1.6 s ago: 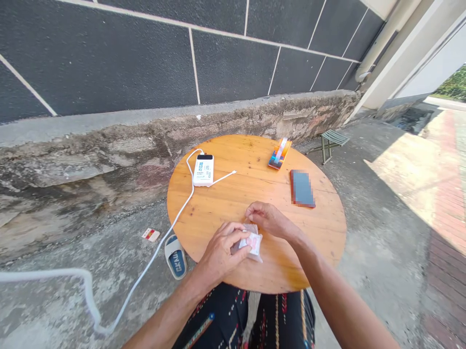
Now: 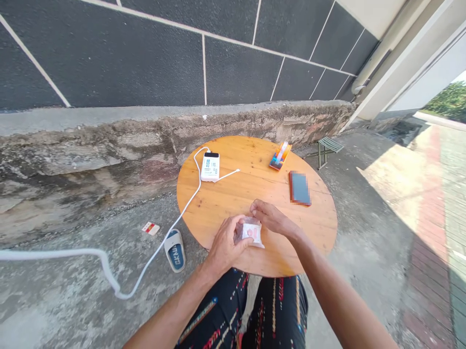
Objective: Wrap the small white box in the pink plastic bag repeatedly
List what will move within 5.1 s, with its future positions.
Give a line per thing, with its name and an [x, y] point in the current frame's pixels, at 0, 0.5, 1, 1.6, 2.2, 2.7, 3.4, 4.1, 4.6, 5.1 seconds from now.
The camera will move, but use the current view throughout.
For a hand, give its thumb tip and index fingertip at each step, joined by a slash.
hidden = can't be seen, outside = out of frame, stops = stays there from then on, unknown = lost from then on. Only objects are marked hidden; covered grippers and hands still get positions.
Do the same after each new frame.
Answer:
small white box with red logo: [250, 232] [250, 233] [249, 233] [252, 234] [251, 233] [258, 228] stops
left hand: [247, 239]/[246, 218] [249, 239]/[249, 226] [249, 239]/[248, 226] [249, 238]/[247, 225] [246, 245]/[244, 213] [253, 241]/[253, 209] stops
right hand: [255, 213]/[254, 215] [257, 216]/[254, 219] [259, 223]/[252, 227] [271, 256]/[261, 243] [251, 246]/[259, 213] [260, 240]/[271, 213] [256, 238]/[265, 213] [262, 241]/[270, 213] stops

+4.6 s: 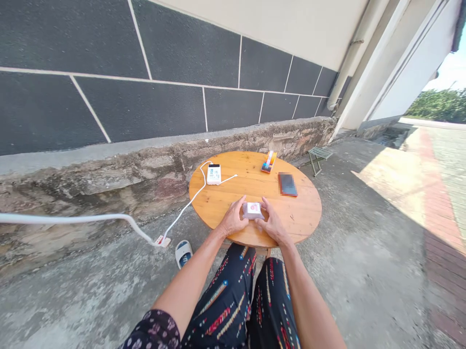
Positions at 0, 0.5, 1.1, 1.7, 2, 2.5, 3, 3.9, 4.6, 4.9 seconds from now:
left hand: [245, 219]/[245, 196] [243, 217]/[245, 196] [244, 217]/[244, 193] [248, 216]/[245, 194] [247, 217]/[243, 194] [246, 215]/[245, 194] [246, 216]/[245, 194] [247, 209]/[247, 197] stops
right hand: [257, 219]/[263, 198] [255, 218]/[263, 198] [256, 217]/[263, 197] [256, 217]/[262, 198] [257, 217]/[264, 197] [257, 216]/[263, 198] [259, 215]/[265, 197] [262, 212]/[263, 201] [253, 203]/[252, 204] [255, 201]/[254, 204]

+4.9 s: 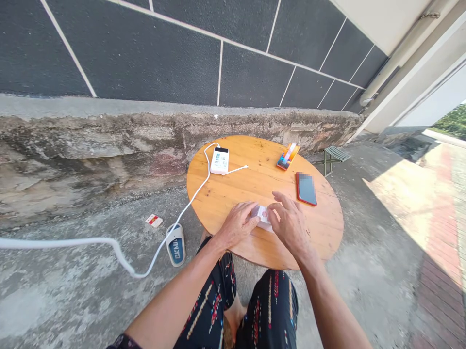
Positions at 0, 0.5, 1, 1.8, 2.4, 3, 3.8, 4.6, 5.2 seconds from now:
small white box with red logo: [263, 215] [264, 218] [265, 223] [262, 225] [260, 225] [263, 220] [269, 230] [273, 223] [273, 223]
pink plastic bag: [262, 216] [264, 218] [265, 219] [269, 212] [272, 208] [270, 207] [270, 214] [272, 218] [268, 205]
left hand: [259, 218]/[262, 204] [257, 220]/[262, 205] [255, 226]/[259, 201] [257, 232]/[262, 201] [262, 229]/[264, 209] [273, 180]/[276, 177] [275, 174]/[270, 178] unknown
right hand: [271, 209]/[268, 212] [276, 205]/[270, 207] [277, 196]/[272, 200] [289, 175]/[285, 182] [287, 167]/[284, 170] [286, 161]/[284, 166] [287, 179]/[287, 183] [297, 183]/[299, 187] [301, 181]/[301, 185]

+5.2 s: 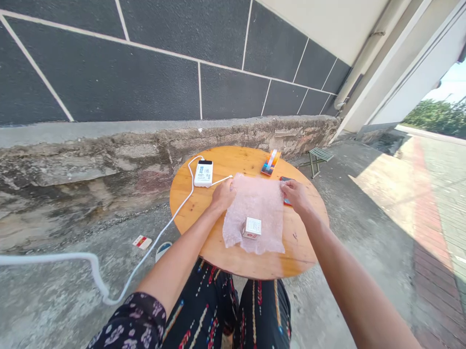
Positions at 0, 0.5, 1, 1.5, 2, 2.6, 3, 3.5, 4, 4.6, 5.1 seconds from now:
small white box with red logo: [252, 229] [253, 226] [299, 223] [304, 229] stops
left hand: [233, 190]/[236, 185] [236, 236]/[242, 225] [228, 241]/[238, 230] [228, 238]/[235, 227] [243, 235]/[248, 224] [241, 236]/[247, 224] [240, 236]/[245, 221] [239, 236]/[244, 222] [242, 231]/[248, 217] [241, 227]/[248, 214] [239, 226]/[243, 212]
right hand: [282, 186]/[283, 190] [255, 232]/[253, 209] [297, 227]/[299, 211] [277, 236]/[268, 224] [273, 238]/[266, 234] [307, 228]/[301, 223] [311, 238]/[311, 220] [304, 235]/[303, 217] [256, 226]/[249, 212] [263, 230]/[255, 218] [265, 227]/[258, 218]

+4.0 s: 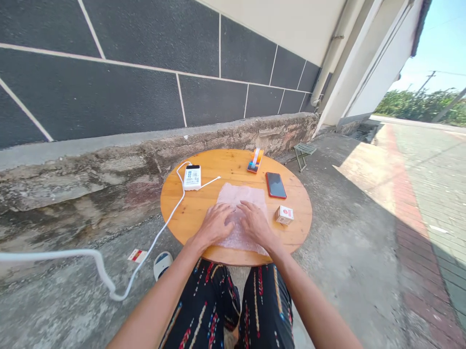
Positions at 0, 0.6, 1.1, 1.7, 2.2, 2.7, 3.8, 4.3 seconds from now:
small white box with red logo: [284, 215] [284, 215] [284, 215] [284, 216] [269, 209] [230, 208] [229, 214] [229, 214]
left hand: [232, 226]/[236, 212] [230, 222]/[236, 210] [228, 222]/[232, 208] [221, 215]/[224, 210] [222, 217]/[226, 214] [223, 216]/[225, 213] [220, 219]/[224, 212] [225, 238]/[232, 238]
right hand: [244, 220]/[237, 208] [250, 222]/[243, 212] [252, 218]/[245, 212] [287, 220]/[280, 210] [276, 213]/[273, 201] [244, 212]/[237, 199] [249, 248]/[242, 242] [251, 244]/[245, 244]

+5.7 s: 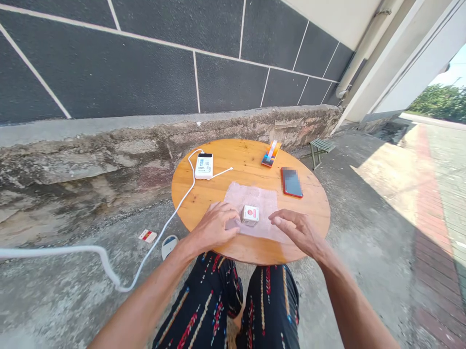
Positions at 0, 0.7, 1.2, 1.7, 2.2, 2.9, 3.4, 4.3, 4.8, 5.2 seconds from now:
pink plastic bag: [251, 210] [250, 224] [251, 211] [252, 209] [252, 209] [252, 208] [249, 205] [251, 205] [245, 206] [246, 206]
left hand: [235, 225]/[240, 225] [230, 242]/[237, 243] [238, 225]/[238, 227] [245, 214]/[245, 215] [242, 215]/[244, 215] [241, 215]/[244, 205] [239, 212]/[242, 204] [242, 213]/[243, 213] [217, 207]/[216, 206] [222, 220]/[211, 212]
right hand: [273, 217]/[269, 222] [258, 226]/[253, 210] [272, 245]/[272, 224] [274, 219]/[274, 211] [274, 221]/[275, 211] [268, 225]/[272, 203] [253, 226]/[249, 201] [252, 224]/[248, 216] [251, 223]/[246, 223] [250, 225]/[247, 223]

